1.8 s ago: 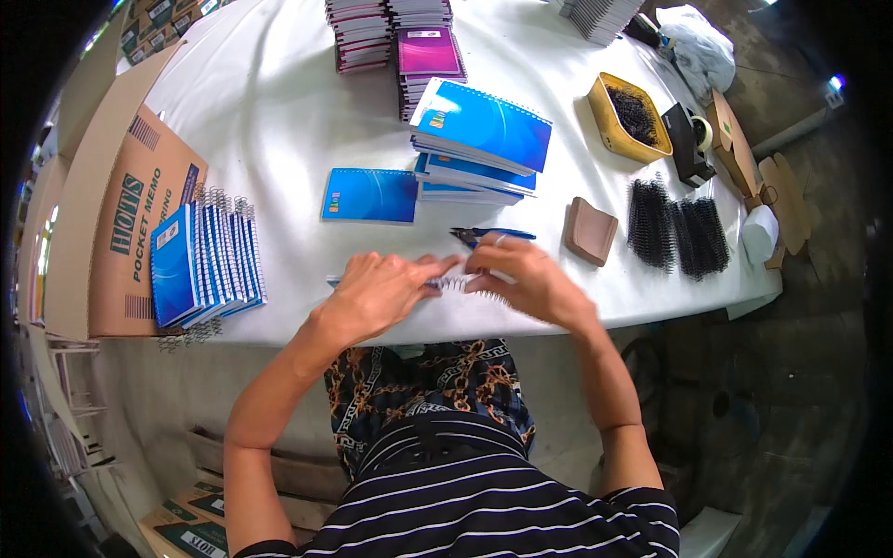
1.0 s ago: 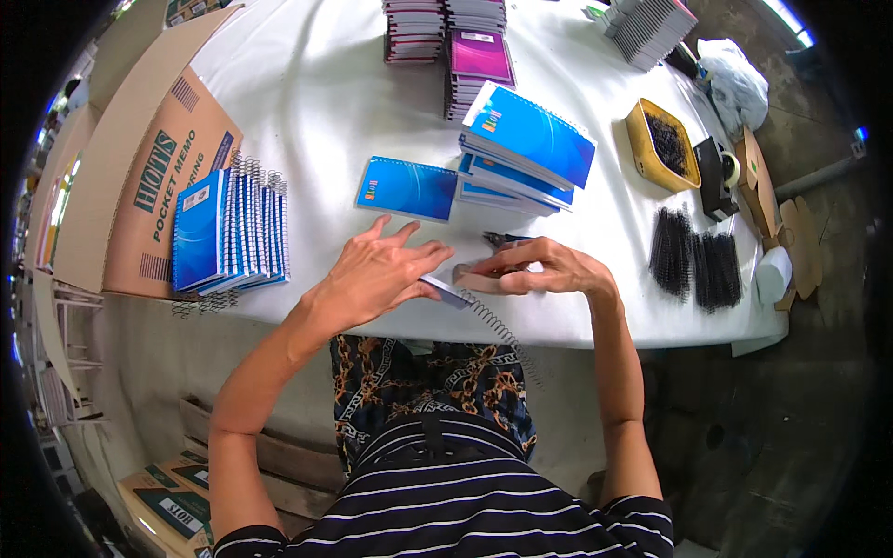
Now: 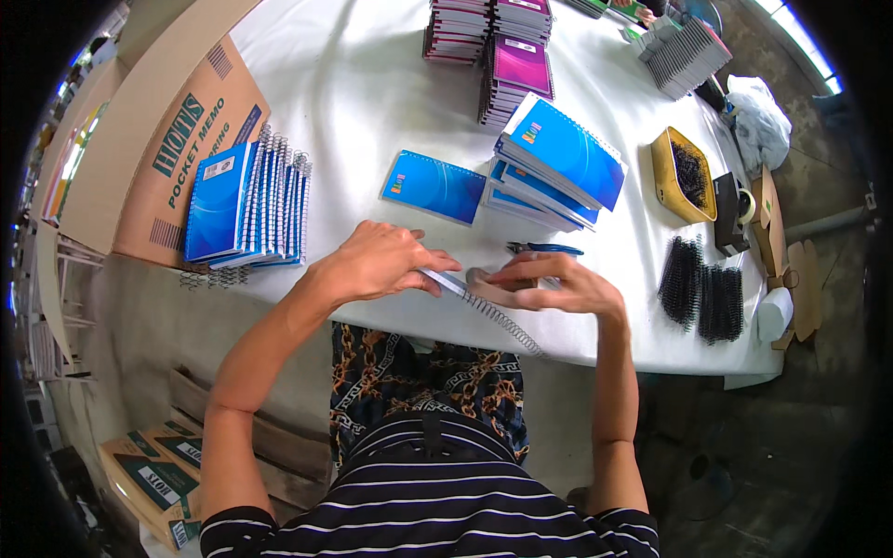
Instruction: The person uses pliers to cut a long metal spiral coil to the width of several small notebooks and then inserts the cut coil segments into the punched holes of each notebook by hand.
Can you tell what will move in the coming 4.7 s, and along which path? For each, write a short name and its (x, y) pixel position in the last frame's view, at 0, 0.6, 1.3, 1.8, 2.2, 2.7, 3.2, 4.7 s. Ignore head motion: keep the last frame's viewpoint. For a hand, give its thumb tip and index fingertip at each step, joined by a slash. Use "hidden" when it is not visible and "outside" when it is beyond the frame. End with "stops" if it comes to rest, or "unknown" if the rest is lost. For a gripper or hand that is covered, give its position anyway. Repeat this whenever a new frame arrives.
blue pocket notebook: (435, 279) (447, 255) (453, 254) (460, 256) (463, 254) (415, 218) (419, 230) (209, 194)
blue pocket notebook: (434, 187) (434, 187) (434, 187) (434, 187) (434, 187) (434, 187) (434, 187) (431, 205)
black metal spiral coil: (500, 318) (501, 281) (494, 272) (483, 256) (474, 252) (425, 212) (434, 241) hidden
brown rubbing block: (500, 286) (490, 257) (485, 247) (482, 235) (472, 233) (631, 270) stops
blue-handled pliers: (536, 250) (536, 250) (536, 250) (536, 250) (536, 250) (536, 250) (456, 300) (530, 253)
left hand: (435, 292)/(454, 264) (441, 274)/(457, 224) (440, 259)/(432, 173) (439, 254)/(436, 178) (438, 253)/(438, 185) (411, 236)/(410, 187) (436, 268)/(428, 222) (374, 273)/(357, 196)
right hand: (527, 300)/(502, 277) (502, 264)/(490, 249) (513, 246)/(493, 241) (516, 232)/(484, 233) (489, 227)/(477, 229) (613, 282)/(627, 260) (468, 323)/(469, 285) (433, 209)/(448, 173)

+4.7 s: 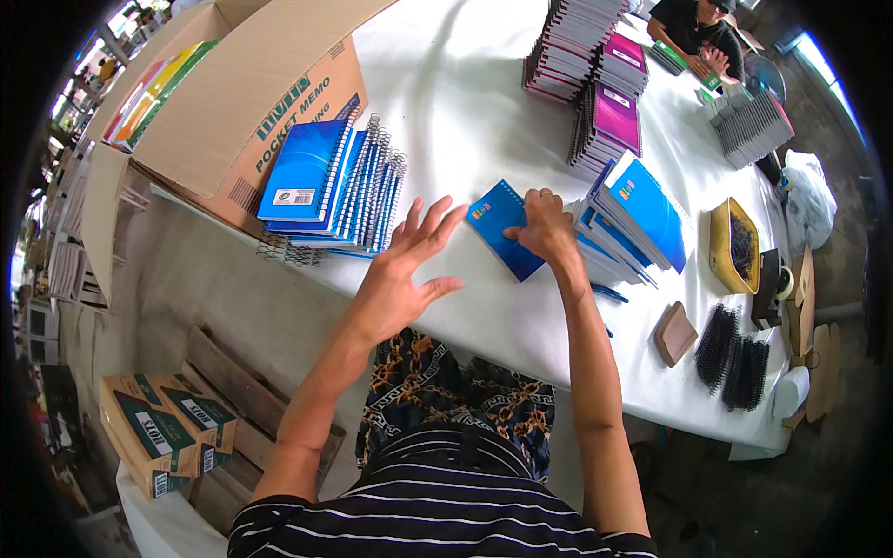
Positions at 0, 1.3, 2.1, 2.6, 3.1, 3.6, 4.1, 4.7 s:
blue pocket notebook: (507, 230) (550, 313) (544, 307) (555, 311) (558, 306) (553, 301) (534, 316) (524, 314)
black metal spiral coil: hidden hidden hidden hidden (593, 320) (590, 311) (576, 340) (581, 360)
brown rubbing block: (674, 333) (674, 333) (674, 333) (674, 333) (674, 333) (674, 333) (674, 333) (580, 321)
left hand: (457, 286)/(460, 210) (542, 322)/(576, 269) (544, 313)/(565, 278) (549, 316)/(575, 281) (552, 317)/(583, 286) (548, 309)/(583, 274) (538, 328)/(574, 312) (517, 329)/(556, 282)
right hand: (508, 235)/(528, 204) (535, 322)/(544, 298) (716, 312)/(720, 313) (728, 302)/(730, 298) (588, 323)/(585, 309) (584, 316)/(593, 301) (599, 335)/(605, 312) (596, 342)/(573, 316)

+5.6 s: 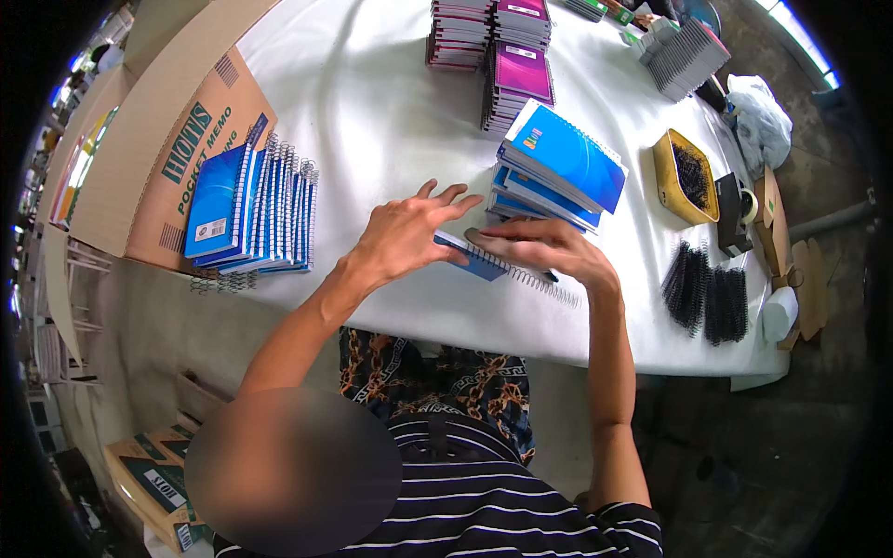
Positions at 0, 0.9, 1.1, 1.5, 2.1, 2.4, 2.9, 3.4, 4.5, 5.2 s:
blue pocket notebook: (467, 257) (497, 277) (499, 278) (499, 281) (431, 240) (426, 249) (438, 246) (417, 229) (224, 205) (249, 199)
black metal spiral coil: (526, 278) (534, 289) (524, 284) (514, 281) (444, 255) (443, 260) (452, 248) (436, 233) hidden hidden
brown rubbing block: (502, 247) (525, 265) (518, 257) (506, 252) (627, 271) stops
blue-handled pliers: (532, 247) (532, 247) (532, 247) (532, 247) (532, 247) (529, 261) (448, 313) (450, 301) (510, 252) (510, 252)
stack of blue spiral-bound notebooks: (251, 209) (251, 209) (251, 209) (251, 209) (251, 209) (251, 209) (251, 209) (251, 209) (251, 209) (270, 211)
left hand: (461, 262)/(476, 196) (487, 278)/(469, 190) (485, 278)/(471, 193) (487, 281)/(467, 194) (425, 285)/(441, 238) (428, 295)/(431, 246) (428, 279)/(436, 230) (414, 264)/(416, 213) (186, 225)/(200, 217) (211, 224)/(228, 219)
right hand: (517, 250)/(494, 236) (540, 274)/(509, 252) (553, 274)/(515, 251) (515, 266)/(501, 245) (547, 267)/(572, 243) (531, 276)/(554, 246) (451, 328)/(452, 295) (460, 301)/(453, 294) (224, 261)/(214, 221) (319, 173)/(311, 179)

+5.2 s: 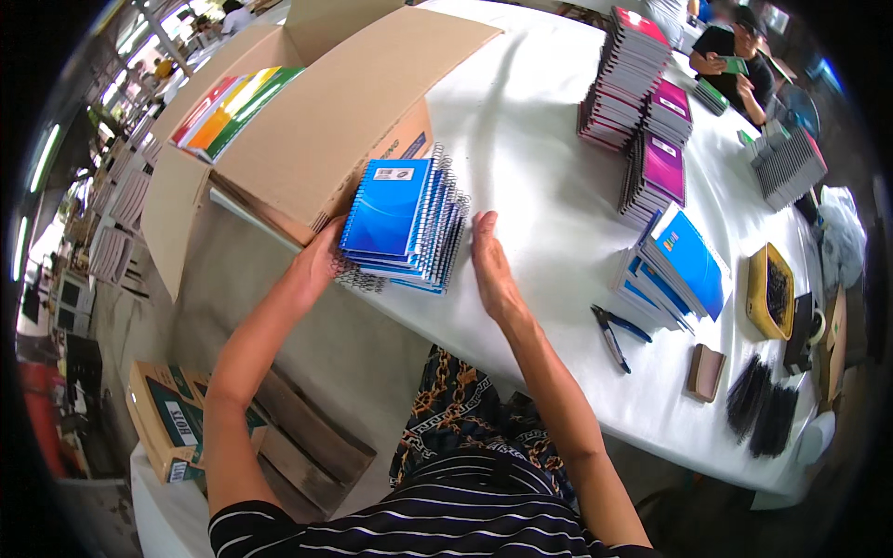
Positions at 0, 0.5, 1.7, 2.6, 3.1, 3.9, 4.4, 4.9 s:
blue pocket notebook: (386, 206) (455, 255) (473, 259) (561, 292) stops
blue-handled pliers: (614, 331) (614, 331) (614, 331) (614, 331) (614, 331) (603, 332) (598, 332) (542, 318)
stack of blue spiral-bound notebooks: (406, 226) (471, 270) (493, 285) (582, 307) (582, 307) (547, 315) (594, 324) (594, 319)
left hand: (343, 217)/(360, 218) (408, 233)/(421, 243) (481, 216)/(480, 245) (436, 290)/(435, 215) (453, 160)/(470, 196) (529, 280)/(507, 249) (568, 270)/(560, 237) (557, 266)/(596, 250)
right hand: (478, 212)/(455, 210) (504, 291)/(524, 279) (502, 350)/(502, 339) (519, 229)/(545, 216) (441, 367)/(453, 303) (593, 353)/(613, 329) (614, 326)/(581, 335) (573, 290)/(510, 326)

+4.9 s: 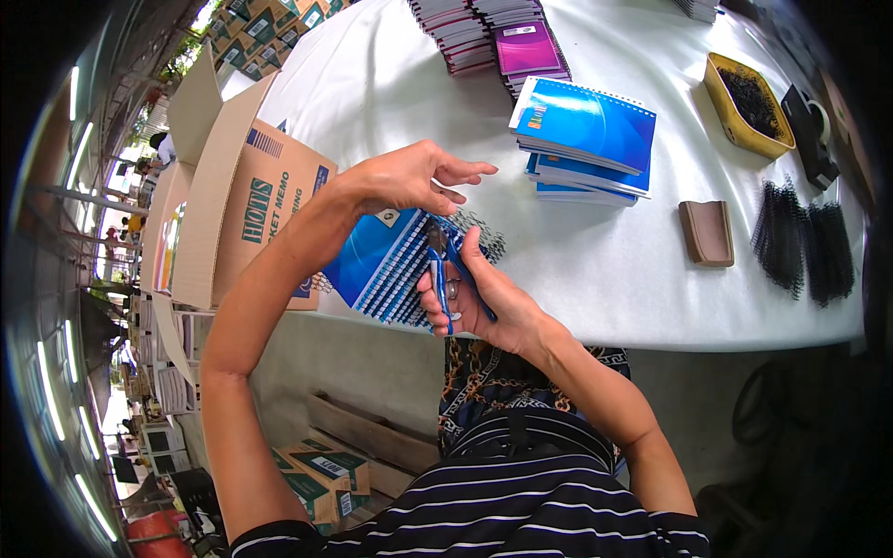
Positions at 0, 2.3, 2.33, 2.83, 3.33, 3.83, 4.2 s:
blue-handled pliers: (451, 269) (461, 272) (462, 272) (471, 274) (475, 285) (479, 290) (478, 280)
left hand: (449, 213)/(490, 174) (459, 227)/(503, 195) (459, 227)/(503, 195) (466, 235)/(505, 206) (467, 239)/(497, 217) (469, 243)/(500, 226) (473, 241)/(509, 227)
right hand: (474, 226)/(426, 291) (485, 245)/(450, 303) (486, 246)/(452, 303) (497, 248)/(462, 304) (500, 253)/(456, 306) (502, 256)/(458, 309) (500, 253)/(468, 305)

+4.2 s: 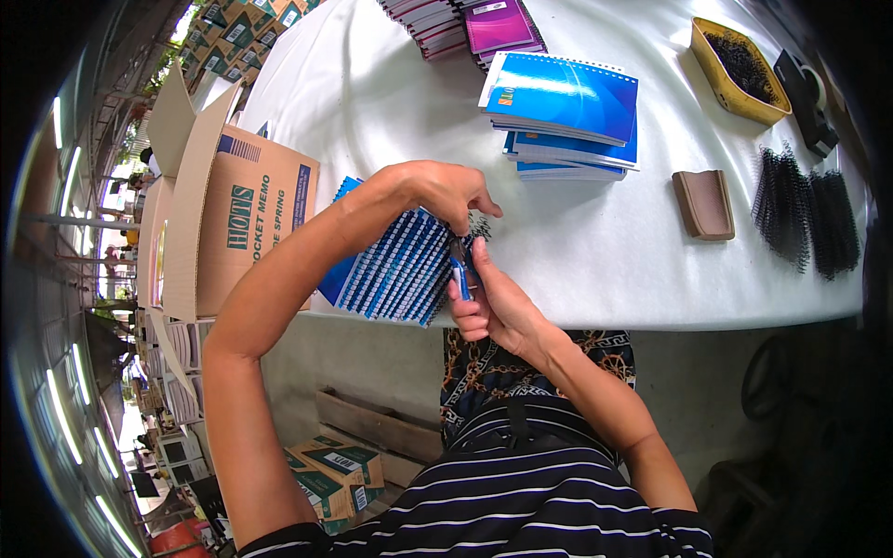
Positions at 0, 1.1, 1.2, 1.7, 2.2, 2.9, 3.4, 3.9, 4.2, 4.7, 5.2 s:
blue pocket notebook: (338, 269) (338, 269) (338, 269) (338, 269) (338, 269) (338, 269) (338, 269) (338, 269) (338, 269) (346, 244) (354, 219)
blue-handled pliers: (462, 269) (476, 286) (473, 281) (480, 284) (485, 286) (487, 280) (597, 230) (605, 246) (605, 246) (605, 246) (592, 242)
bunch of black coil offcuts: hidden hidden hidden hidden hidden (491, 243) (520, 241) (521, 259) (708, 132) (763, 48) hidden
left hand: (456, 230)/(493, 211) (463, 230)/(510, 200) (461, 230)/(510, 199) (466, 227)/(515, 197) (466, 231)/(515, 202) (473, 232)/(521, 205) (505, 249)/(534, 193) (352, 262)/(341, 202) (320, 338)/(264, 334) (437, 321)/(375, 312) (425, 309)/(363, 298)
right hand: (484, 239)/(454, 295) (494, 247)/(460, 300) (492, 246)/(460, 300) (499, 243)/(462, 296) (499, 246)/(469, 297) (499, 256)/(477, 297) (557, 270)/(582, 211) (496, 273)/(514, 267) (670, 113)/(685, 130) (746, 20)/(753, 32) (598, 258)/(603, 216)

